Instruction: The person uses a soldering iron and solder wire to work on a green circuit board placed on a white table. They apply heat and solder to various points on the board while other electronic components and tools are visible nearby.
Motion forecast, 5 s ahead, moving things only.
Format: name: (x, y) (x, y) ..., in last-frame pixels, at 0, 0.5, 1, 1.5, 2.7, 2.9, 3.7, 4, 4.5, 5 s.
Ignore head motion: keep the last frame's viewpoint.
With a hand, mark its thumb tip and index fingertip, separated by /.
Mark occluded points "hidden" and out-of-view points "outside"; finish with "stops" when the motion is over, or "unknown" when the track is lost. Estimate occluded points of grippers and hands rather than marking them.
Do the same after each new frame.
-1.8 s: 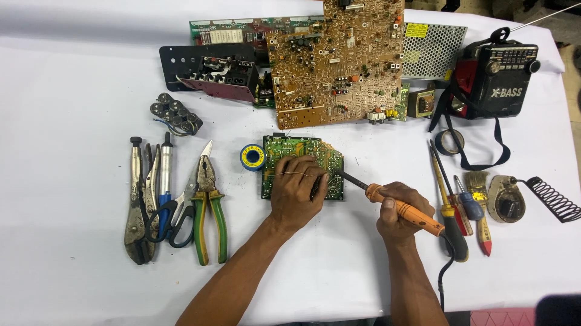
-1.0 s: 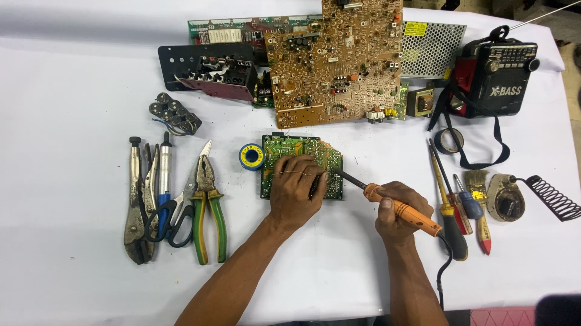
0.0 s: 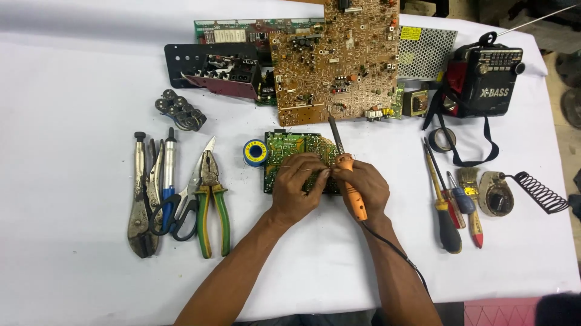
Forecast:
orange-handled soldering iron: (348, 170) (347, 169) (349, 168) (354, 167) (354, 171) (353, 171) (386, 175) (380, 188) (342, 173) (345, 168)
small green circuit board: (303, 164) (303, 164) (303, 164) (303, 164) (303, 164) (303, 164) (303, 164) (303, 164) (303, 163) (311, 151)
thin solder wire strand: (298, 168) (297, 168) (299, 169) (300, 165) (302, 164) (302, 165) (293, 167) (290, 173) (287, 173) (292, 163)
left hand: (327, 170)/(326, 169) (325, 166)/(323, 167) (326, 168)/(328, 165) (322, 165)/(327, 166) (331, 170)/(334, 167) (331, 170)/(334, 167) (325, 172)/(326, 170) (323, 174)/(324, 173) (316, 164)/(318, 161) (325, 152)/(325, 148)
right hand: (334, 171)/(333, 174) (336, 172)/(335, 177) (333, 170)/(337, 173) (335, 169)/(342, 172) (338, 173)/(343, 177) (336, 172)/(341, 177) (390, 188)/(382, 166) (387, 194)/(380, 178) (328, 191)/(334, 176) (336, 179)/(338, 170)

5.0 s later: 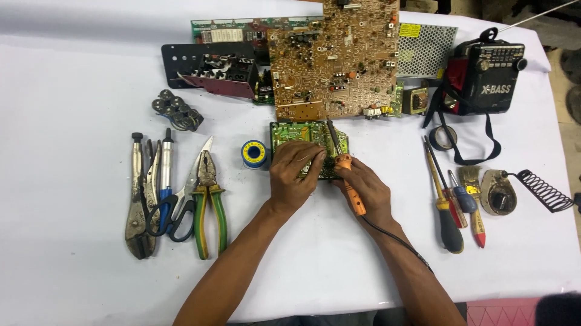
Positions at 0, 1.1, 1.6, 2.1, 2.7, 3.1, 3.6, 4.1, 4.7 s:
orange-handled soldering iron: (345, 168) (396, 188) (397, 190) (394, 190) stops
left hand: (324, 151)/(323, 147) (327, 165)/(328, 163) stops
right hand: (336, 179)/(337, 169) (397, 188)/(392, 180) (398, 188)/(392, 182) stops

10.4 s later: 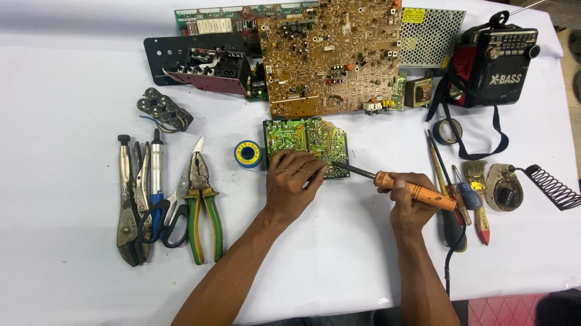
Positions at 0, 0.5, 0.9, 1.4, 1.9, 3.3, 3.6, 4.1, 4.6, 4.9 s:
orange-handled soldering iron: (393, 185) (393, 184) (392, 184) (392, 185) (391, 185) (336, 157) (336, 157) (370, 152) (389, 179) (383, 178)
thin solder wire strand: (288, 169) (288, 169) (289, 169) (289, 168) (289, 168) (286, 162) (286, 161) (281, 161) (276, 168) (275, 168)
left hand: (325, 166)/(325, 163) (327, 167)/(327, 166) (327, 168)/(327, 166) (327, 167)/(327, 166) (326, 166)/(326, 166) (315, 160)/(315, 160) (314, 159)/(313, 159) (310, 159)/(310, 159) (307, 162)/(306, 164) (307, 163)/(306, 164)
right hand: (397, 178)/(391, 178) (397, 178)/(390, 177) (397, 179)/(390, 177) (394, 178)/(388, 178) (396, 179)/(393, 178) (326, 164)/(325, 166) (329, 163)/(325, 166) (351, 159)/(354, 152) (396, 182)/(382, 168) (396, 178)/(386, 176)

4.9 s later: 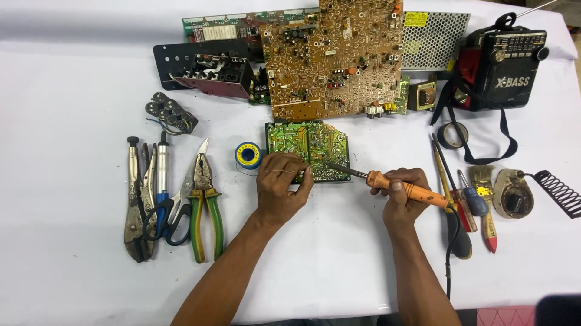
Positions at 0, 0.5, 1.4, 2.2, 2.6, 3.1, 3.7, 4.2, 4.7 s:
right hand: (397, 182)/(388, 180) (393, 179)/(387, 180) (390, 180)/(386, 181) (390, 179)/(384, 182) (392, 180)/(386, 182) (388, 179)/(386, 182) (383, 179)/(383, 183) stops

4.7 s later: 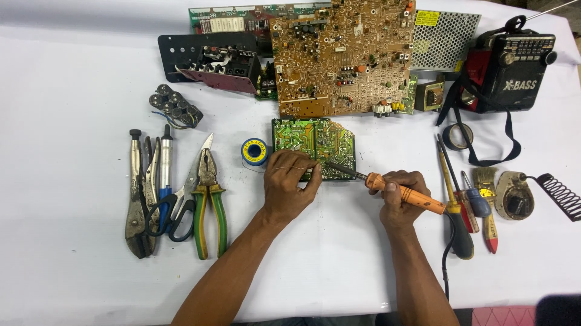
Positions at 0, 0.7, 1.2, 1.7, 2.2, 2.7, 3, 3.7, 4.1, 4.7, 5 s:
orange-handled soldering iron: (381, 185) (381, 185) (382, 186) (382, 186) (382, 187) (381, 187) (381, 187) (380, 187) (397, 187) (387, 188) (387, 187)
right hand: (386, 179)/(386, 184) (385, 181)/(386, 184) (385, 180)/(386, 185) (386, 181)/(386, 185) (385, 181)/(386, 185) (385, 181)/(387, 186) (383, 183)/(384, 187) (384, 181)/(384, 186) (407, 180)/(403, 184) (397, 183)/(393, 184) (399, 182)/(396, 184)

